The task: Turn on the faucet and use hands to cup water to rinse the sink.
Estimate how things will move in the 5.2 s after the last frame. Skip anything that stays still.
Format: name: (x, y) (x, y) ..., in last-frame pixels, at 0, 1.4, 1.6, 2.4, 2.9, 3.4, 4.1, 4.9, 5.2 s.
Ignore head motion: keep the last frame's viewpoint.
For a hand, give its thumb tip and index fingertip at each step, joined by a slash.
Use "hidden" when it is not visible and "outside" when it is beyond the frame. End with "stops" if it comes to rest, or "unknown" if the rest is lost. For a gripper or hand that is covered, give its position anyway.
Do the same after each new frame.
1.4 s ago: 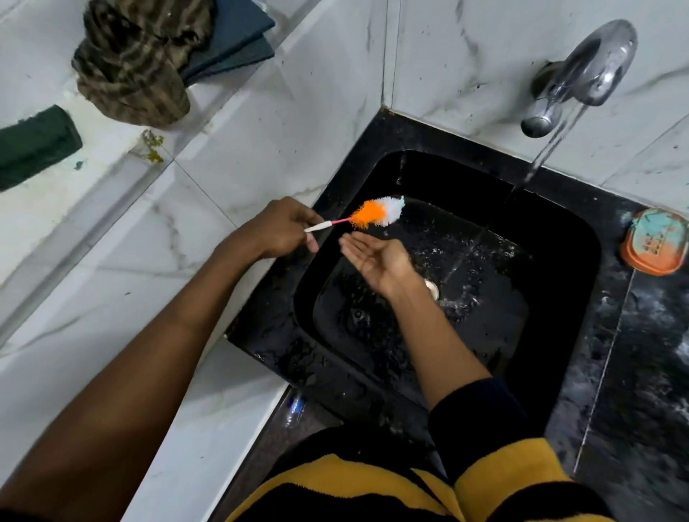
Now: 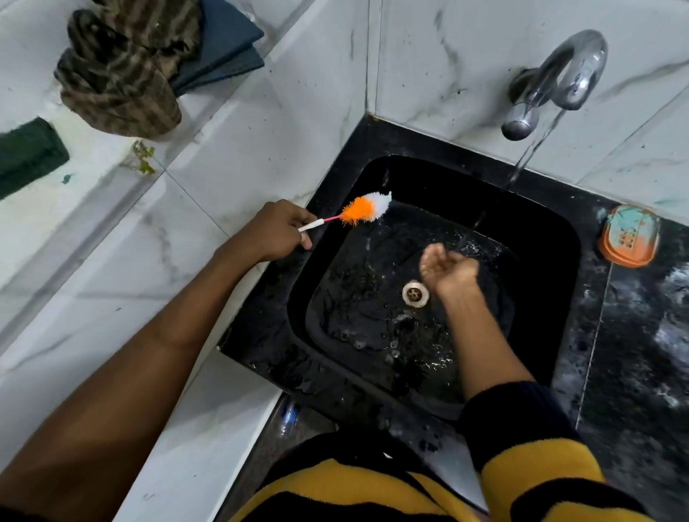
orange and white bottle brush: (341, 216) (345, 233) (346, 234) (346, 242) (339, 245) (340, 247) (346, 252) (348, 259) (352, 255)
left hand: (300, 241)/(317, 226) (308, 261)/(321, 241) (309, 263)/(322, 242) (309, 268)/(324, 250) (307, 276)/(316, 251) (308, 277)/(319, 256) (310, 280)/(324, 260) (315, 286)/(327, 265) (317, 282)/(329, 262)
right hand: (444, 259)/(438, 247) (438, 237)/(440, 233) (352, 296)/(336, 303) (460, 239)/(466, 236) (323, 323)/(305, 333) (434, 268)/(418, 261) (436, 246)/(444, 242) (460, 262)/(446, 257) (476, 224)/(483, 222)

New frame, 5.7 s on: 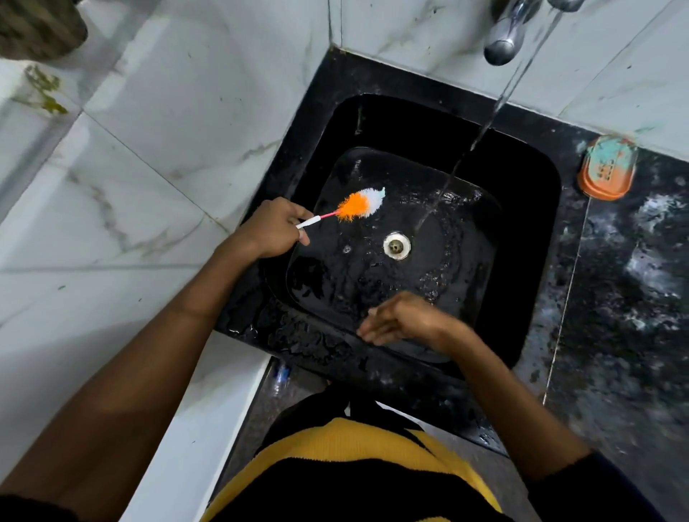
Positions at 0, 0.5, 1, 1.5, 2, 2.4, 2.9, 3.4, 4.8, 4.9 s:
orange and white bottle brush: (336, 213) (350, 210) (353, 210) (367, 216) (372, 210) (377, 214) (383, 216) (386, 215) (380, 203) (379, 203)
left hand: (300, 238)/(315, 222) (313, 234)/(330, 221) (315, 231)/(333, 221) (328, 234)/(347, 226) (333, 229)/(352, 221) (339, 227)/(355, 219) (344, 231)/(362, 223) (349, 230)/(365, 221) (341, 222)/(359, 213) (340, 222)/(357, 212)
right hand: (375, 315)/(368, 329) (432, 199)/(418, 195) (424, 231)/(423, 228) (439, 256)/(426, 262) (443, 178)/(452, 175) (447, 341)/(450, 361) (437, 219)/(420, 223) (459, 185)/(470, 179) (474, 269)/(472, 277) (493, 325)/(494, 333)

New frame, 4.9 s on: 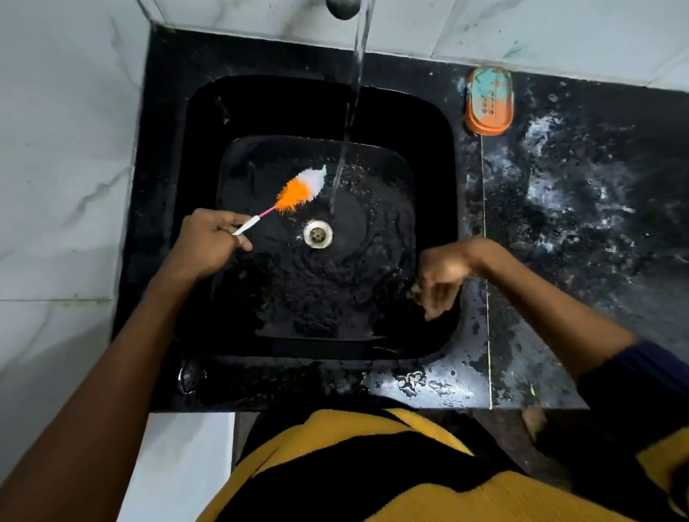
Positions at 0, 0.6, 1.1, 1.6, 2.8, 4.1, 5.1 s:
orange and white bottle brush: (276, 207) (272, 210) (270, 213) (276, 213) (268, 215) (268, 220) (264, 223)
left hand: (239, 242)/(255, 224) (236, 246)/(253, 229) (237, 250)/(252, 230) (244, 253)/(255, 233) (234, 252)/(250, 232) (237, 258)/(251, 239) (233, 263)/(246, 241)
right hand: (427, 295)/(429, 304) (331, 171)/(313, 174) (389, 198)/(393, 193) (470, 227)/(457, 237) (407, 201)/(414, 194) (345, 160)/(329, 158) (399, 193)/(385, 195)

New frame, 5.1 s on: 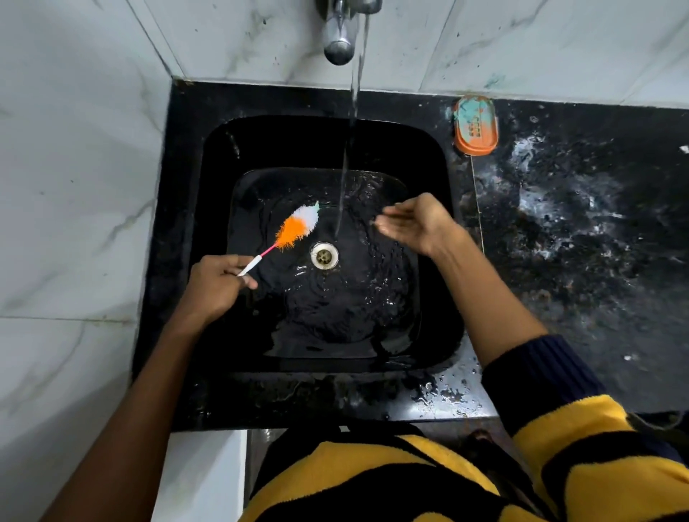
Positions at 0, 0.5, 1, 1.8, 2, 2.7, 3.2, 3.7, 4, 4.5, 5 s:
orange and white bottle brush: (276, 244) (243, 250) (218, 239) (219, 246) (212, 239) (216, 234) (229, 237) (234, 236) (244, 229) (217, 211) (242, 215)
left hand: (248, 282)/(259, 262) (220, 294)/(227, 270) (198, 288)/(206, 262) (202, 297)/(207, 271) (197, 290)/(201, 264) (196, 282)/(203, 257) (209, 283)/(213, 259) (214, 280)/(219, 257) (225, 275)/(231, 251) (199, 261)/(203, 235) (221, 261)/(230, 235)
right hand: (399, 211)/(386, 213) (349, 171)/(341, 163) (309, 187)/(293, 177) (333, 164)/(325, 170) (343, 175)/(338, 171) (308, 297)/(304, 313) (328, 192)/(331, 189) (382, 288)/(382, 298) (337, 200)/(324, 203) (296, 184)/(280, 183) (340, 191)/(333, 186)

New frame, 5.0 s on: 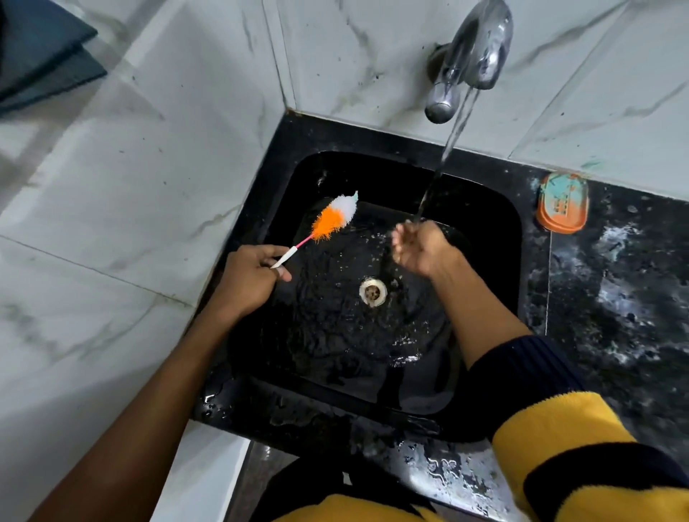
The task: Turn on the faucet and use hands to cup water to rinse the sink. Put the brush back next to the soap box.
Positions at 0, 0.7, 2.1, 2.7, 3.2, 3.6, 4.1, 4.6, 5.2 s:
orange and white bottle brush: (311, 237) (322, 241) (342, 262) (338, 265) (348, 272) (374, 300) (455, 327) (467, 328) (583, 316)
left hand: (281, 273)/(295, 252) (292, 275)/(306, 257) (307, 299)/(328, 279) (303, 301)/(321, 281) (317, 307)/(333, 288) (358, 342)/(370, 321) (410, 372)/(416, 373) (392, 372)/(409, 369) (427, 360)/(438, 352)
right hand: (405, 235)/(400, 230) (425, 321)/(419, 333) (430, 93)/(430, 105) (418, 265)/(408, 267) (416, 298)/(417, 303) (359, 323)/(355, 327) (452, 358)/(444, 375) (473, 366)/(469, 373) (581, 357)/(573, 368)

